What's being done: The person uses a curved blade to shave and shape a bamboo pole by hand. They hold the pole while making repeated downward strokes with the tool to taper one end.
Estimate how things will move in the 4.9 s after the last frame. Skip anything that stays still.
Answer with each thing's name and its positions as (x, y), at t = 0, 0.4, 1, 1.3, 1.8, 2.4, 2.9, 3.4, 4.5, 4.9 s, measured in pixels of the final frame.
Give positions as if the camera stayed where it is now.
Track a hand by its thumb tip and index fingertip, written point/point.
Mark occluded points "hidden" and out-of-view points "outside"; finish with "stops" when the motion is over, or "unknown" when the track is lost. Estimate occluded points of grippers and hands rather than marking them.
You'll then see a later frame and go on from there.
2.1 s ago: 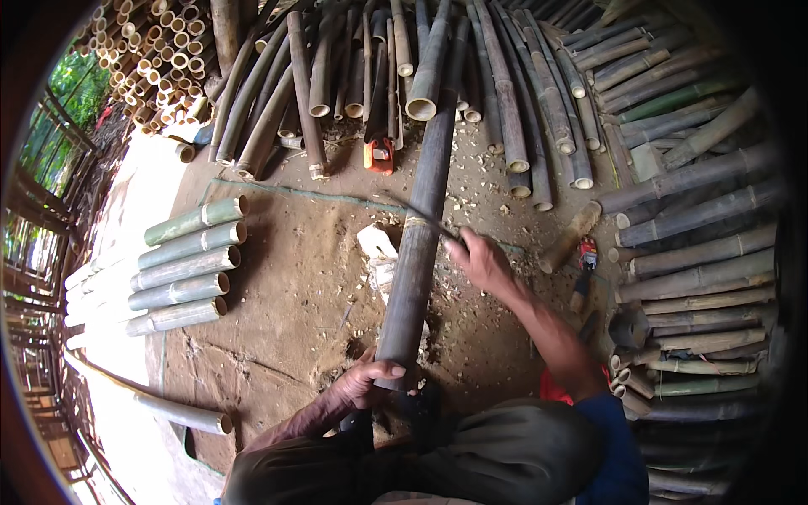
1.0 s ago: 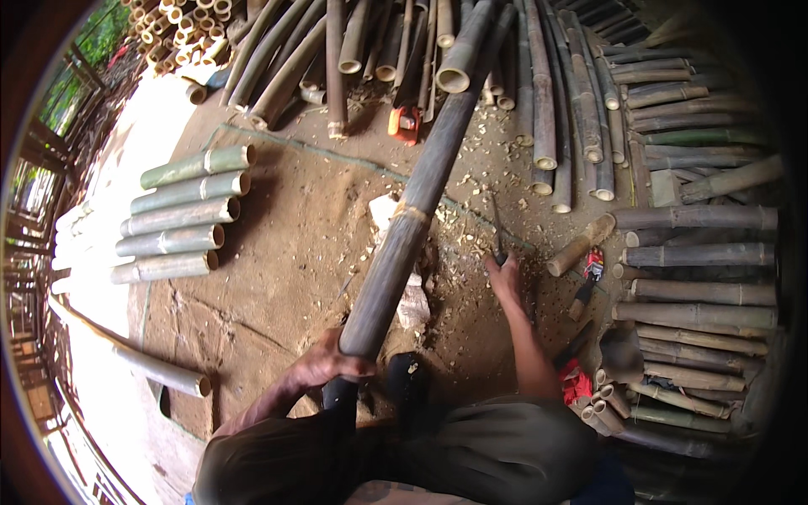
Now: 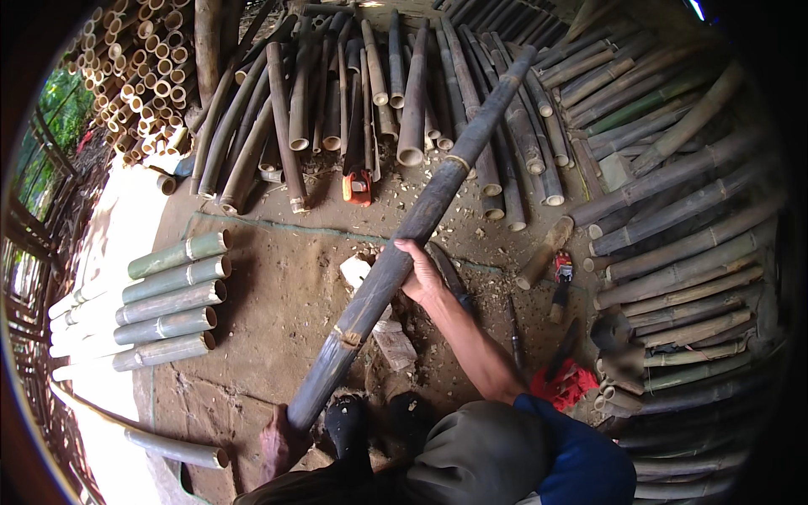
dark grey bamboo pole: (410, 240) (429, 228) (419, 239) (435, 244) (456, 261) (454, 262) (456, 262) (463, 270) (487, 262) (487, 244)
curved blade with dark handle: (451, 278) (451, 278) (463, 306) (473, 319) (467, 305) (416, 317) (435, 303) (472, 340) (472, 350) (472, 350)
left hand: (310, 430)/(288, 412) (309, 363)/(287, 331) (305, 370)/(289, 349) (322, 378)/(296, 342) (334, 397)/(320, 381) (337, 394)/(322, 381) (341, 395)/(328, 379) (348, 407)/(330, 387) (355, 422)/(337, 403) (340, 410)/(323, 389)
right hand: (398, 241)/(392, 241) (446, 263)/(447, 263) (463, 318)/(468, 320) (478, 329)/(480, 333) (462, 339)/(468, 337) (431, 346)/(446, 333) (437, 338)/(452, 326) (483, 334)/(478, 346) (482, 252)/(473, 255) (483, 235)/(474, 236)

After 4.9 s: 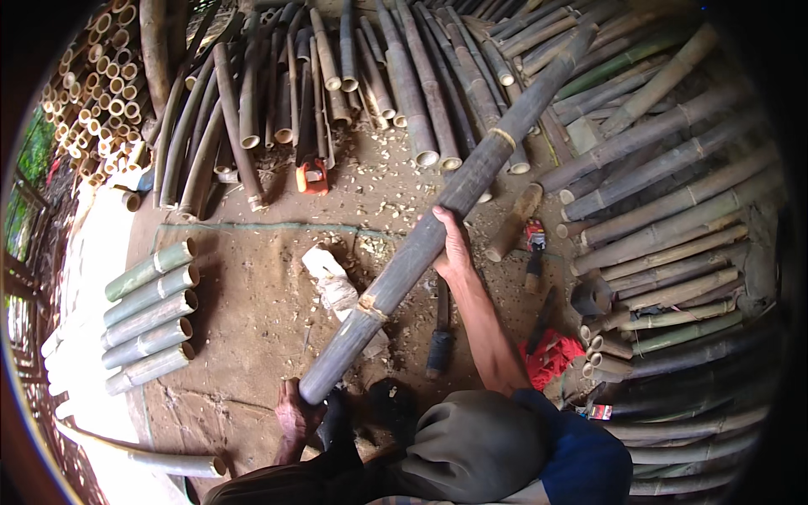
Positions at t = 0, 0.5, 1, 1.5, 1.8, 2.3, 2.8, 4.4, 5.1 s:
dark grey bamboo pole: (444, 217) (432, 69) outside (56, 147) (48, 233) (83, 299) (200, 371) (224, 361) (226, 372)
pale wooden block: (340, 295) (340, 295) (340, 295) (340, 295) (340, 295) (340, 295) (340, 295) (350, 311) (342, 331)
left hand: (322, 403)/(301, 385) (323, 355)/(303, 324) (297, 45)/outside (90, 300)/(76, 264) (64, 436)/(47, 359) (72, 389)/(81, 352) (193, 364)/(203, 351) (268, 349)/(258, 326) (268, 371)/(259, 350)
right hand: (438, 208)/(431, 210) (367, 183)/(384, 146) (245, 258)/(262, 162) (323, 356)/(317, 295) (361, 348)/(352, 296) (433, 296)/(436, 259) (480, 284)/(473, 247) (369, 354)/(381, 315) (444, 342)/(459, 330)

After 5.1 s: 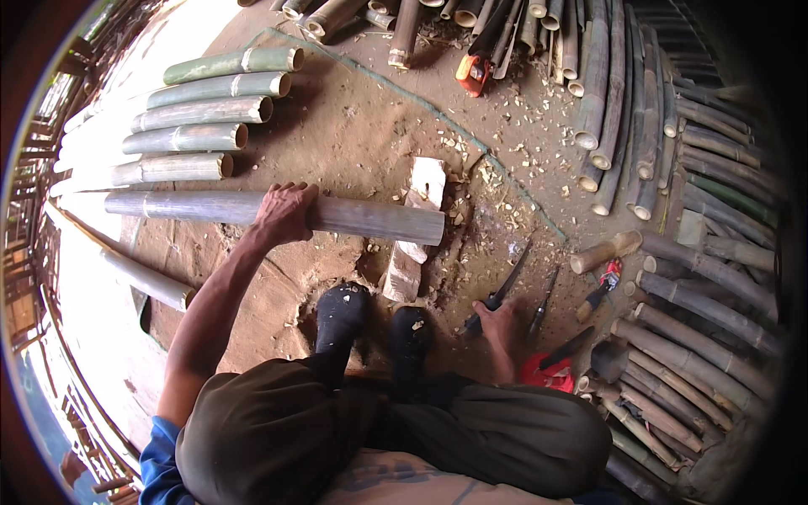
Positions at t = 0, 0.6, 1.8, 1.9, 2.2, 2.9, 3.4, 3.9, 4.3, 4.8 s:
curved blade with dark handle: (508, 284) (458, 237) (447, 250) (450, 245) (458, 236) (412, 228) (404, 229) (438, 237) (443, 238) (434, 235)
left hand: (305, 230)/(309, 203) (310, 233)/(319, 199) (301, 233)/(311, 204) (303, 233)/(311, 205) (302, 232)/(310, 206) (310, 215)/(312, 202) (315, 208)/(313, 199) (317, 211)/(318, 190) (309, 233)/(319, 205) (309, 217)/(312, 202)
right hand: (482, 306)/(500, 304) (475, 284)/(468, 251) (469, 299)/(467, 266) (466, 291)/(474, 258) (470, 273)/(486, 244) (462, 268)/(478, 251) (464, 265)/(481, 242) (478, 263)/(494, 253) (481, 260)/(496, 251) (481, 255)/(497, 246)

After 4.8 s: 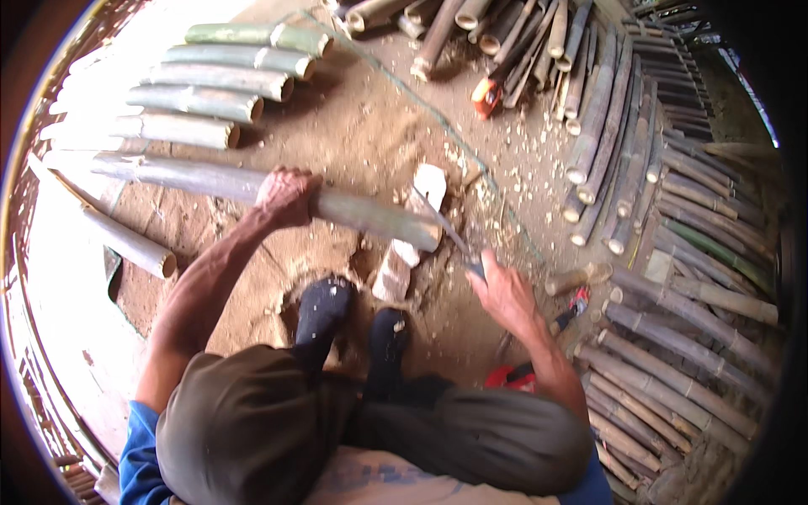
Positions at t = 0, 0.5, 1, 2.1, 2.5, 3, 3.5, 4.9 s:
dark grey bamboo pole: (250, 186) (248, 188) (248, 188) (258, 183) (258, 187) (258, 181) (256, 186) (257, 167)
curved blade with dark handle: (454, 235) (446, 215) (457, 224) (456, 233) (455, 232) (470, 233) (457, 234) (467, 219)
left hand: (306, 206)/(312, 191) (313, 201)/(315, 187) (313, 198)/(313, 184) (309, 217)/(318, 195) (311, 207)/(320, 190) (320, 193)/(320, 180) (311, 211)/(319, 182) (309, 204)/(317, 182)

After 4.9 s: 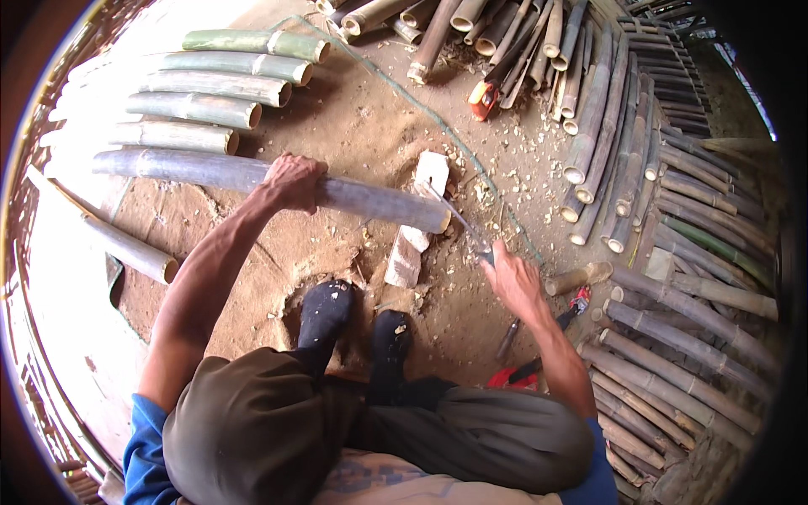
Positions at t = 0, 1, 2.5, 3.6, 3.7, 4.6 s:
curved blade with dark handle: (465, 225) (453, 207) (470, 225) (483, 204) (487, 209) (474, 272)
left hand: (308, 213)/(315, 191) (314, 196)/(315, 183) (316, 205)/(320, 189) (305, 220)/(315, 191) (305, 215)/(314, 190) (357, 218)/(371, 195)
right hand: (484, 268)/(497, 260) (472, 260)/(488, 249) (486, 266)/(497, 259) (483, 267)/(499, 252) (484, 264)/(499, 252) (462, 296)/(482, 290)

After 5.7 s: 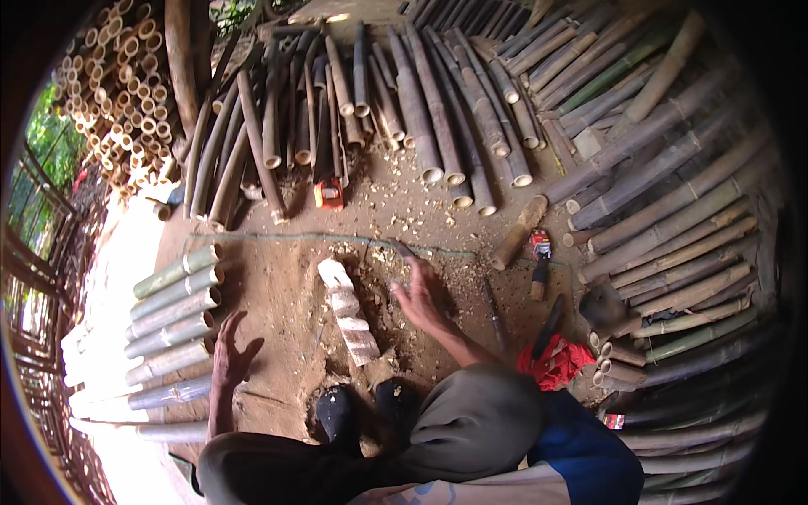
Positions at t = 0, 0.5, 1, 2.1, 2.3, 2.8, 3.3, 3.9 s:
curved blade with dark handle: (417, 265) (419, 283) stops
long brownish bamboo pole: (463, 133) (463, 133) (463, 133) (468, 121) (472, 114) (468, 150) (491, 223) (510, 67)
left hand: (260, 342)/(242, 314) (221, 120)/(291, 87) (394, 258)/(395, 257) (384, 288)/(364, 271) (387, 287)/(368, 270) (420, 224)/(403, 210) (509, 239)/(499, 251) (575, 170)/(551, 145)
right hand: (392, 283)/(408, 257) (237, 257)/(259, 124) (442, 193)/(449, 188) (508, 185)/(482, 191) (518, 179)/(488, 183) (499, 248)/(489, 258) (505, 411)/(524, 389) (491, 348)/(516, 325)

